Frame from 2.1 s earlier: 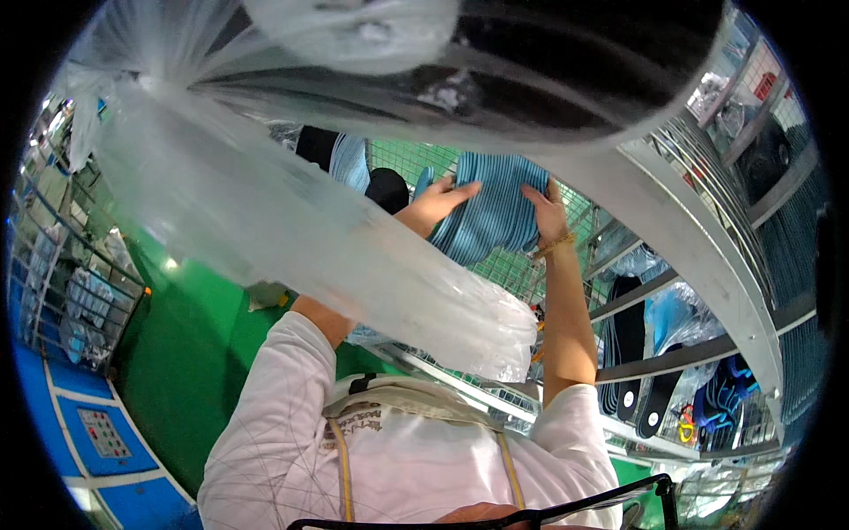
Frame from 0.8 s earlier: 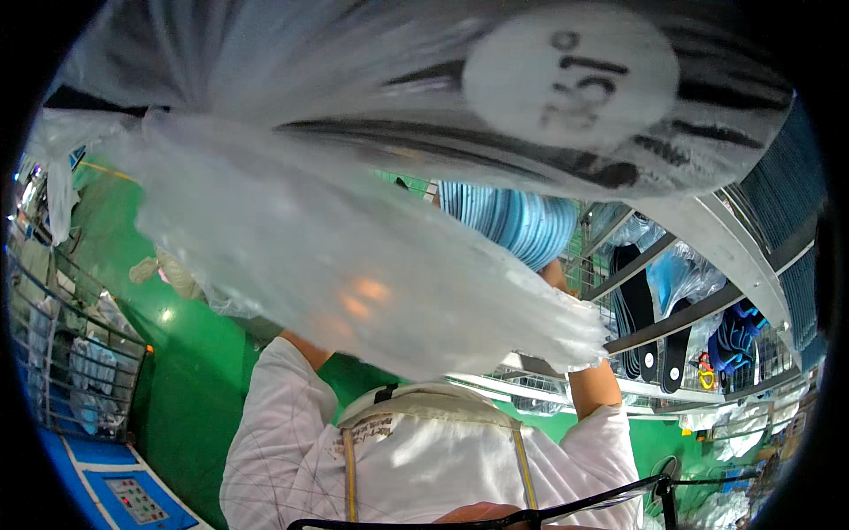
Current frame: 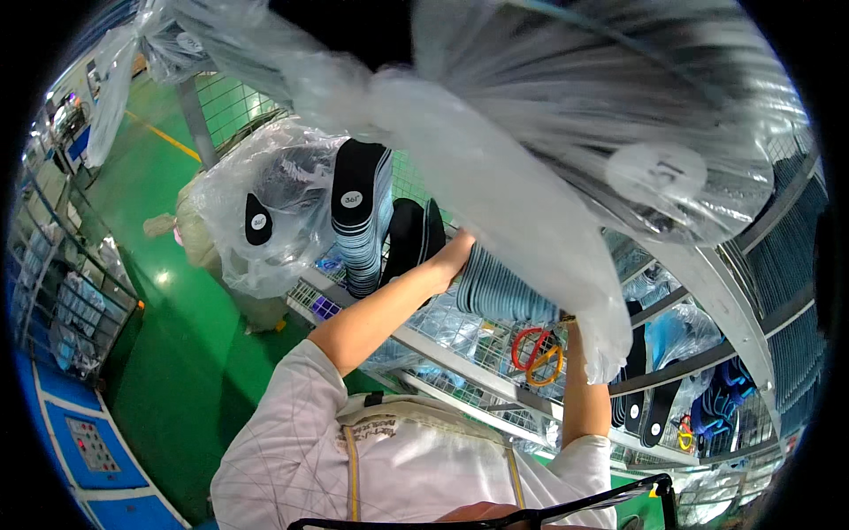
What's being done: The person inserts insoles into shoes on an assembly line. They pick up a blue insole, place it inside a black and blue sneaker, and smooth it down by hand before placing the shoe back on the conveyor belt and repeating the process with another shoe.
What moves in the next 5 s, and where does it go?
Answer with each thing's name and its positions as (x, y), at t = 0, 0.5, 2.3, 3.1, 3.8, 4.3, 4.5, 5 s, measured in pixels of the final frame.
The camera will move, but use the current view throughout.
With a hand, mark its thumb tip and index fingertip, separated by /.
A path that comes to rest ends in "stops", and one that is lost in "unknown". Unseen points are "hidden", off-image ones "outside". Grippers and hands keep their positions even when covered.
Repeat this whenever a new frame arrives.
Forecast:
stack of black and blue insoles: (507, 289) (478, 246) (421, 222) (427, 230) (591, 496) outside outside hidden
stack of black and blue insoles: (361, 212) (361, 212) (368, 205) (384, 216) (564, 478) (656, 525) outside hidden
left hand: (489, 219)/(485, 223) (449, 222)/(450, 227) (378, 206)/(387, 205) (367, 183)/(407, 196) (531, 470)/(550, 455) (638, 526)/outside outside unknown
right hand: (579, 245)/(555, 233) (547, 237)/(521, 218) (453, 207)/(423, 207) (449, 196)/(410, 193) (556, 469)/(539, 450) outside outside unknown

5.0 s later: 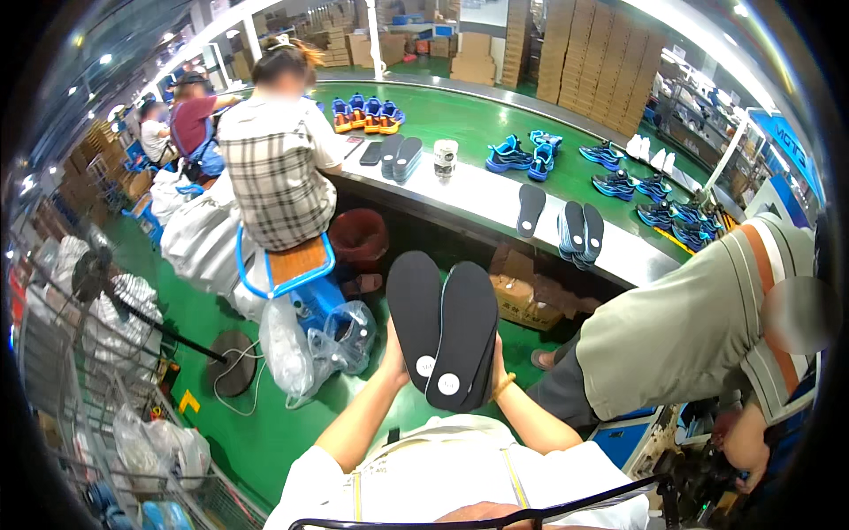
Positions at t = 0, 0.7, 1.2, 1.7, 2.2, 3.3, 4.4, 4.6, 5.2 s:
stack of black and blue insoles: (464, 334) (512, 216) (501, 213) (517, 219) (507, 229) (550, 239) (554, 210) (556, 214) (555, 196)
stack of black and blue insoles: (415, 315) (482, 189) (479, 183) (493, 187) (485, 195) (514, 97) (509, 226) (517, 228) (529, 201)
left hand: (399, 313)/(421, 312) (471, 180)/(490, 193) (469, 161)/(480, 186) (487, 165)/(499, 184) (470, 176)/(477, 202) (525, 88)/(532, 81) (507, 191)/(513, 200) (502, 188)/(509, 202) (516, 169)/(506, 181)
right hand: (491, 330)/(473, 320) (529, 208)/(517, 206) (540, 200)/(523, 219) (535, 210)/(526, 218) (547, 215)/(548, 225) (581, 217)/(564, 222) (565, 191)/(572, 192) (565, 197)/(565, 196) (547, 177)/(557, 168)

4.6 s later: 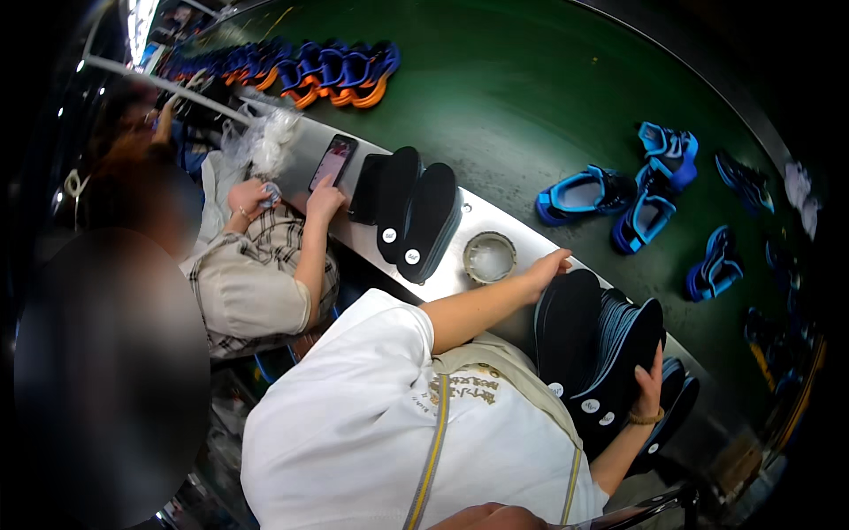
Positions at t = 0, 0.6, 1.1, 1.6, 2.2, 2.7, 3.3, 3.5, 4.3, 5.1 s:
stack of black and blue insoles: (620, 364) (629, 354) (619, 373) (602, 358) (617, 369) (653, 364) stops
stack of black and blue insoles: (566, 331) (585, 342) (576, 346) (569, 330) (576, 354) (603, 355) stops
black and blue sneaker: (585, 197) (585, 197) (585, 197) (585, 197) (585, 197) (593, 190) (604, 186) (613, 186) (605, 208) (609, 187)
black and blue sneaker: (669, 150) (669, 150) (669, 150) (669, 150) (669, 150) (669, 150) (669, 150) (669, 150) (681, 158) (689, 229)
black and blue insole: hidden hidden hidden hidden hidden (591, 352) (602, 362) (669, 337) (740, 391) (741, 318)
left hand: (567, 253)/(575, 270) (588, 284)/(572, 267) (576, 285)/(581, 277) (572, 292)/(582, 304) (582, 298)/(566, 300) (548, 224)/(581, 210) (620, 242)/(626, 238) (632, 239)/(635, 239) (678, 184)/(664, 170) (613, 248)/(618, 232)
right hand: (638, 372)/(653, 333) (630, 335)/(665, 296) (620, 350)/(639, 314) (621, 374)/(612, 357) (656, 381)/(654, 358) (585, 411)/(606, 399) (575, 417)/(604, 411) (634, 405)/(669, 393) (711, 435)/(731, 433) (733, 346)/(733, 331)

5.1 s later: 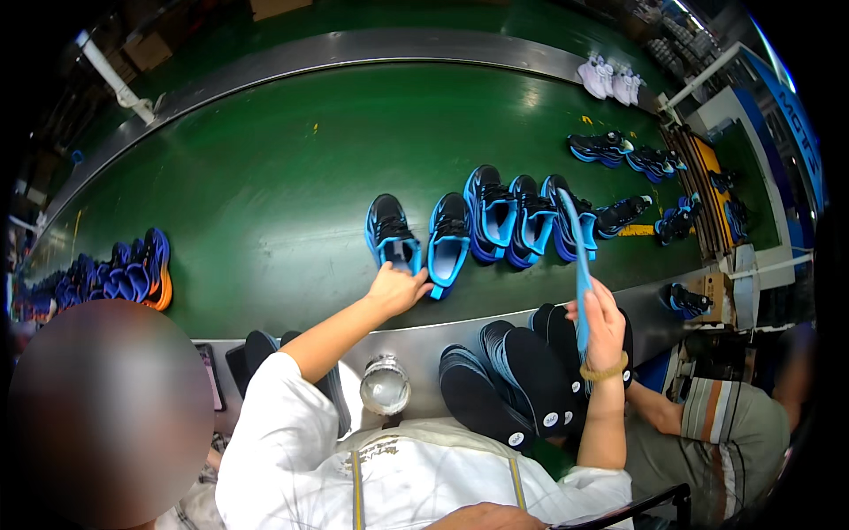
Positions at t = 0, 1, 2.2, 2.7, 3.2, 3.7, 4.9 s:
black and blue sneaker: (393, 238) (404, 254) (394, 256) (394, 259) (391, 258) (369, 247) (364, 233)
black and blue insole: (580, 265) (417, 260) (410, 256) (403, 260) (411, 279) (368, 249) (369, 249)
left hand: (428, 291)/(423, 272) (389, 216)/(382, 214) (388, 226)/(388, 221) (382, 224)/(377, 214) (398, 253)/(391, 230) (351, 219)/(354, 202) (434, 216)/(418, 200)
right hand: (588, 296)/(581, 279) (447, 281)/(451, 280) (406, 273)/(413, 261) (413, 282)/(414, 277) (437, 318)/(430, 304) (400, 310)/(388, 282) (631, 336)/(627, 332)

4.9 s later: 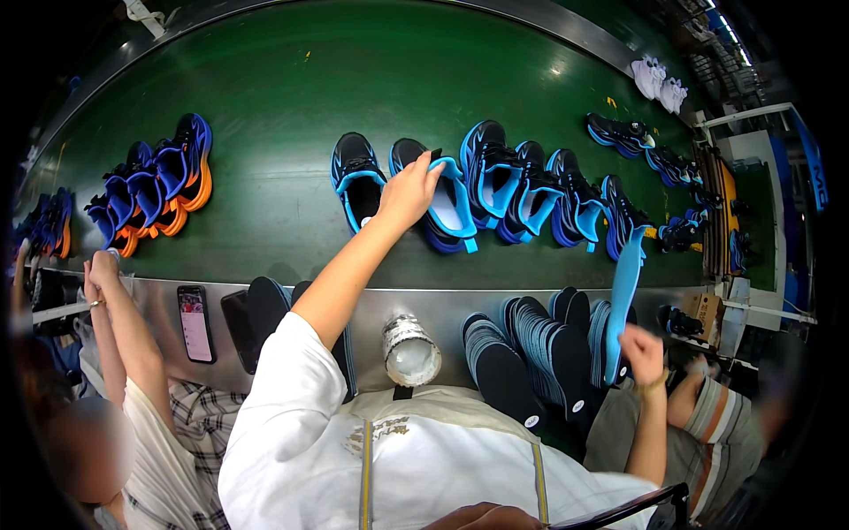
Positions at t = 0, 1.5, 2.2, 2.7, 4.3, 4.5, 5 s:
black and blue sneaker: (438, 199) (426, 202) (435, 206) (427, 209) (418, 193) stops
black and blue sneaker: (490, 172) (490, 172) (490, 172) (490, 172) (478, 207) (477, 206) (470, 211)
black and blue insole: (624, 302) (434, 222) (448, 228) (434, 213) (423, 219) stops
left hand: (440, 171)/(425, 150) (432, 191)/(419, 199) (441, 204)/(433, 183) (412, 185)/(411, 177) (488, 183)/(470, 188) (491, 189)/(473, 192) (487, 193)/(473, 199)
right hand: (620, 340)/(616, 334) (438, 247)/(442, 217) (450, 260)/(457, 252) (472, 275)/(466, 245) (484, 252)/(495, 240) (488, 243)/(490, 242) (481, 251)/(474, 231)

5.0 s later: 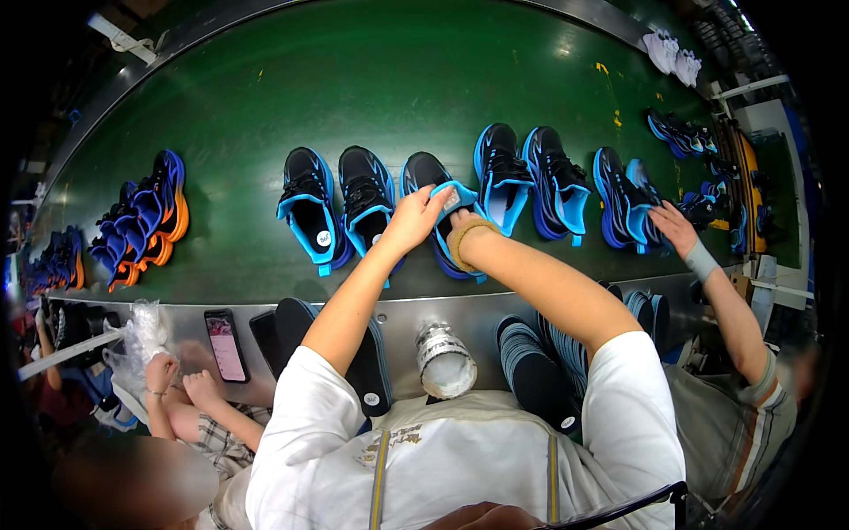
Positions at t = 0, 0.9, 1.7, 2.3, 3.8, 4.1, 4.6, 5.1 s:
black and blue sneaker: (501, 176) (501, 176) (501, 176) (500, 187) (503, 202) stops
black and blue insole: hidden hidden (617, 360) (670, 299) (511, 217) (517, 218) (512, 211) (519, 224)
left hand: (448, 191)/(439, 199) (441, 223)/(440, 208) (420, 204)/(415, 200) (506, 182)/(489, 154) (524, 180)/(506, 185) (530, 182)/(516, 186) (526, 187)/(514, 188) (516, 194)/(517, 178)
right hand: (460, 252)/(453, 230) (472, 291)/(474, 280) (627, 361)/(637, 340) (661, 333)/(670, 312) (514, 219)/(513, 213) (518, 220)/(518, 214) (512, 236)/(509, 217) (518, 262)/(526, 251)

